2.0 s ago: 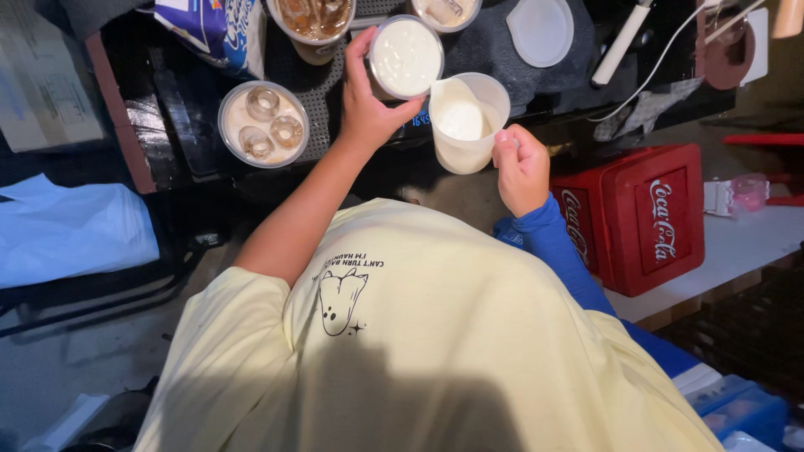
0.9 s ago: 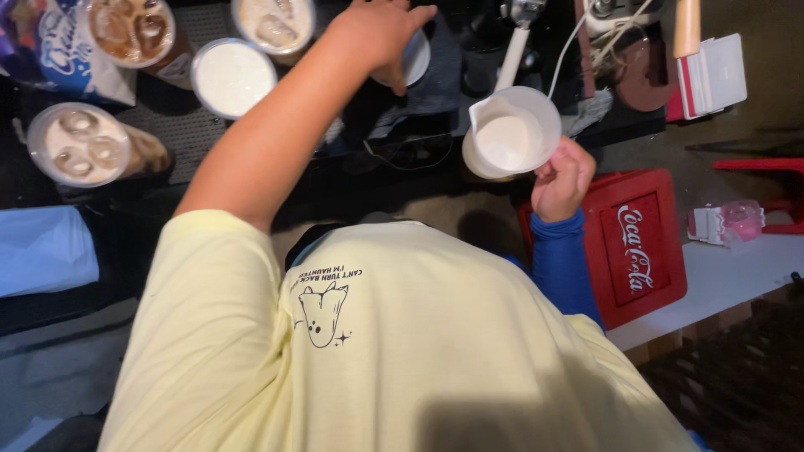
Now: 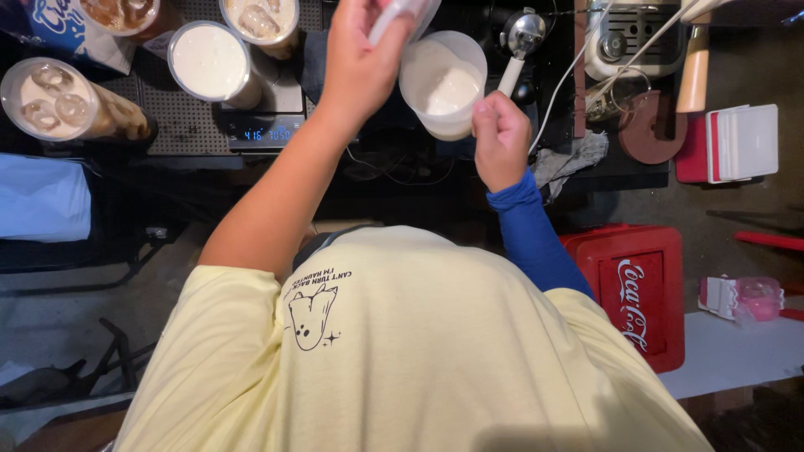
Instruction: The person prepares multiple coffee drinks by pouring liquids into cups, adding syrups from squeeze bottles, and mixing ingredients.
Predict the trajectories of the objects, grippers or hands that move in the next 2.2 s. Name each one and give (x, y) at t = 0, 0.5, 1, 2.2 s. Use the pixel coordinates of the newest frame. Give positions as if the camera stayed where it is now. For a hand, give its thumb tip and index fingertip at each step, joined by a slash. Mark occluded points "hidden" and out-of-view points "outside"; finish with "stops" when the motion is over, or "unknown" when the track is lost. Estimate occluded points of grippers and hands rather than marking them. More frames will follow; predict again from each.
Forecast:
translucent plastic milk pitcher: (443, 84) (399, 55) (434, 54) (726, 113)
white plastic pitcher lid: (404, 18) (394, 24) (435, 28) (753, 106)
left hand: (407, 17)/(397, 1) (441, 105)/(418, 19) (483, 129)/(474, 34) (531, 89)/(545, 93)
right hand: (480, 102)/(478, 126) (444, 46)/(421, 73) (470, 55)/(448, 76) (635, 135)/(662, 109)

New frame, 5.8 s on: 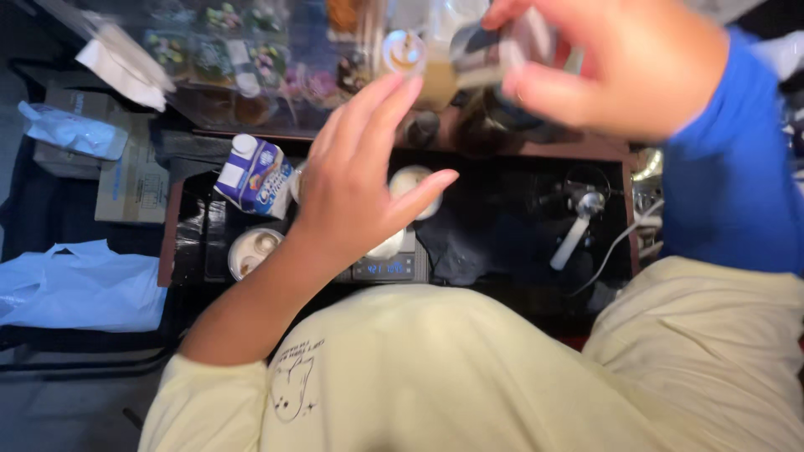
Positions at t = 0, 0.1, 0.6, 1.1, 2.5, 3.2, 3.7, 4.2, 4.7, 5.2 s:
steel cocoa shaker: (492, 53) (503, 147) (603, 295) outside (401, 255) (393, 215) (378, 221) stops
round translucent shaker cap: (530, 48) (532, 151) (623, 307) (729, 337) (469, 231) stops
left hand: (447, 185)/(416, 94) (505, 202)/(495, 103) (585, 316)/(608, 280) outside/(725, 432) (423, 277)/(403, 237) (343, 212)/(371, 195) (384, 241)/(375, 199) stops
right hand: (517, 119)/(513, 44) (517, 185)/(525, 108) (611, 323)/(644, 284) (732, 362)/(731, 313) (444, 248)/(437, 224) (393, 218)/(405, 188) (368, 238)/(378, 200) (370, 241)/(381, 217) (371, 244)/(378, 218) (374, 237)/(379, 210)

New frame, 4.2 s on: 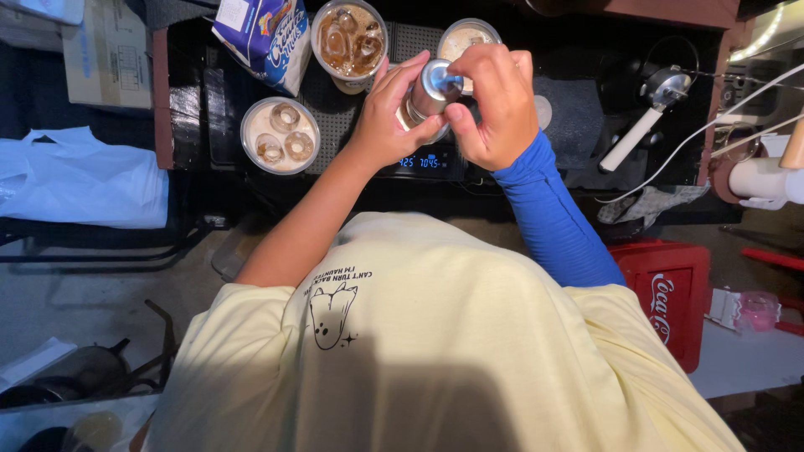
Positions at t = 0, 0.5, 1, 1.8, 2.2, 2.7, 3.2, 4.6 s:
steel cocoa shaker: (432, 90) (429, 93) (433, 89) (433, 87) (431, 89) (431, 85) (429, 86) (418, 50)
round translucent shaker cap: (540, 112) (540, 112) (540, 112) (540, 112) (540, 112) (540, 112) (540, 112) (447, 78)
left hand: (442, 124)/(427, 64) (441, 123)/(427, 66) (442, 122)/(427, 65) (439, 119)/(430, 62) (439, 119)/(428, 60) (438, 121)/(427, 60) (432, 117)/(427, 58) (424, 72)/(428, 30)
right hand: (436, 109)/(449, 78) (435, 113)/(447, 77) (438, 106)/(449, 67) (449, 107)/(458, 63) (454, 114)/(458, 66) (453, 119)/(458, 72) (447, 125)/(456, 75) (431, 109)/(460, 58)

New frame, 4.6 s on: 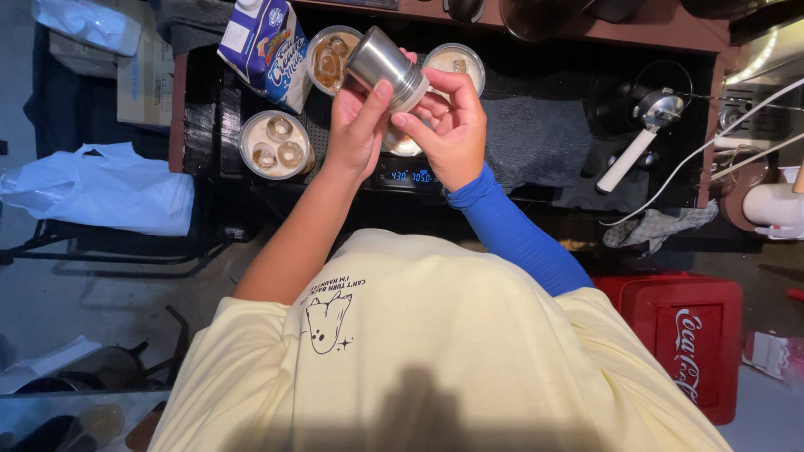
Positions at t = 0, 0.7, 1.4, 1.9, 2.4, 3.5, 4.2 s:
clear plastic cup lid: hidden hidden hidden hidden outside outside (287, 312)
left hand: (386, 86)/(395, 51) (417, 83)/outside (348, 224)/(355, 205) (129, 421)/(80, 357) outside outside (243, 313)/(251, 273)

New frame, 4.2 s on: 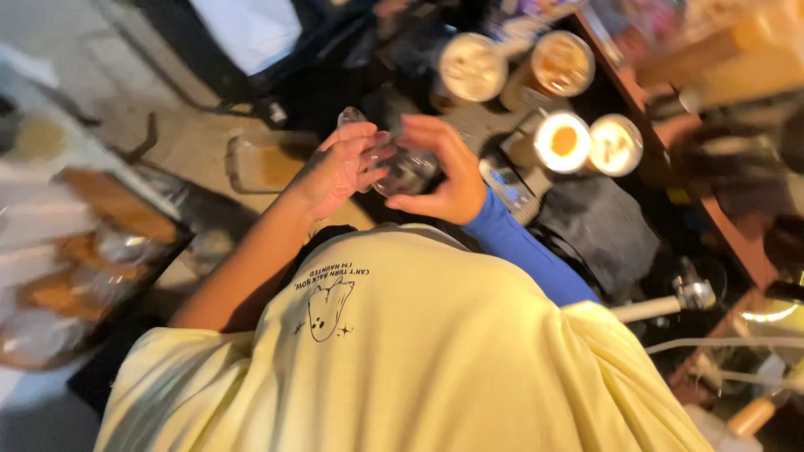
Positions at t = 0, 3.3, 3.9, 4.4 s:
clear plastic cup lid: (404, 169) hidden (555, 91) (655, 236)
clear plastic cup lid: (356, 129) (552, 61) (605, 40) (582, 69)
left hand: (355, 143)/(371, 125) (517, 76)/(528, 59) (589, 31)/(583, 34) (578, 85)/(602, 58)

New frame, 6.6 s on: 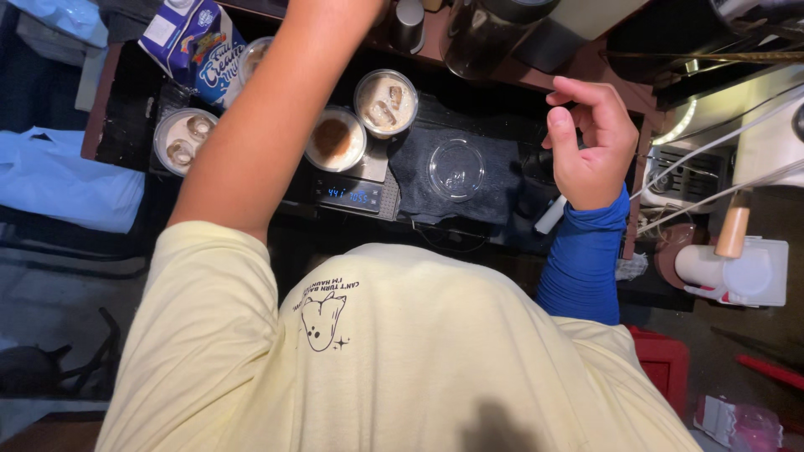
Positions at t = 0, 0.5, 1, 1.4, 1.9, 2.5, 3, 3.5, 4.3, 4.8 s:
caramel sauce squeeze bottle: hidden hidden (224, 185) (181, 171) (209, 94) (193, 94) (170, 104) (143, 129) (194, 127) (205, 123)
cup of iced latte with round ice cubes: (186, 141) (186, 141) (186, 141) (186, 141) (186, 141) (214, 146) (214, 146) (198, 148) (212, 137) (215, 137)

